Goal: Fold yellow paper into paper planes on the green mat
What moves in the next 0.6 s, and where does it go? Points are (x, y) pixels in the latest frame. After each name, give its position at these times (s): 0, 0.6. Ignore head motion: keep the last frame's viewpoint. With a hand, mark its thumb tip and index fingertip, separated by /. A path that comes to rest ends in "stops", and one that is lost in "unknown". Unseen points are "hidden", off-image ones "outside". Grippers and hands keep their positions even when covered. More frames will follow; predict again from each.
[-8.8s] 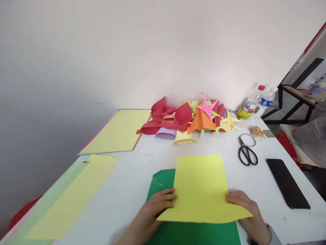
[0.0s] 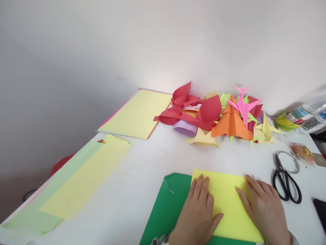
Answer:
left hand: (221, 214)/(211, 196) (217, 214)/(223, 189)

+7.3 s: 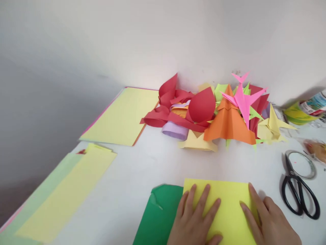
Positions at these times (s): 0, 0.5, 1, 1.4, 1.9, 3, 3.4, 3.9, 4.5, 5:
left hand: (218, 232)/(219, 200) (222, 237)/(220, 201) (221, 236)/(220, 200) (221, 244)/(223, 204) outside/(229, 212) (223, 241)/(229, 209) outside/(228, 209) outside/(228, 210) unknown
right hand: (245, 206)/(250, 185) (246, 208)/(252, 184) (247, 208)/(252, 184) (244, 205)/(251, 185) (246, 204)/(252, 185) (216, 230)/(225, 197) (226, 237)/(235, 202) outside/(235, 207) outside/(280, 225) (225, 228)/(219, 199)

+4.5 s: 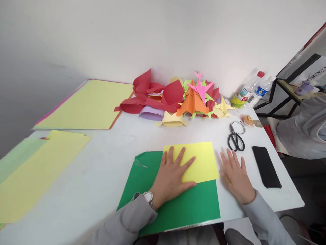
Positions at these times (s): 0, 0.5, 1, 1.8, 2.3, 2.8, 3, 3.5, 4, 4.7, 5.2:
bright yellow paper sheet: (189, 164) (189, 164) (189, 163) (189, 164) (190, 164) (190, 164) (190, 164) (190, 163) (185, 155) (177, 144) (174, 142)
right hand: (223, 170)/(221, 153) (193, 168)/(188, 152) (193, 169)/(189, 153) (192, 169)/(188, 156) (193, 169)/(188, 156) (192, 169)/(189, 156) (193, 169)/(189, 157) (189, 182)/(186, 178) (195, 171)/(191, 169) (196, 156)/(193, 153) (206, 153)/(201, 146)

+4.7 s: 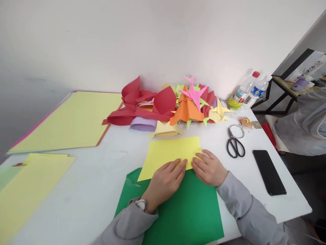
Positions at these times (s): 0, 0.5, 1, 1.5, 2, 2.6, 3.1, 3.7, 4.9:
bright yellow paper sheet: (173, 157) (169, 156) (173, 159) (186, 152) (194, 146) (181, 151) (182, 153) (171, 152) (195, 149)
left hand: (182, 171)/(188, 167) (179, 170)/(184, 166) (189, 176)/(190, 173) (180, 171)/(182, 170) (166, 165)/(169, 163) (182, 170)/(189, 166) (183, 172)/(192, 169) (175, 167)/(182, 165) (170, 166)/(177, 164)
right hand: (194, 169)/(191, 165) (204, 164)/(198, 157) (195, 173)/(189, 171) (213, 157)/(204, 156) (222, 149)/(213, 146) (203, 163)/(195, 161) (195, 169)/(190, 167) (214, 157)/(208, 154) (218, 154)/(210, 154)

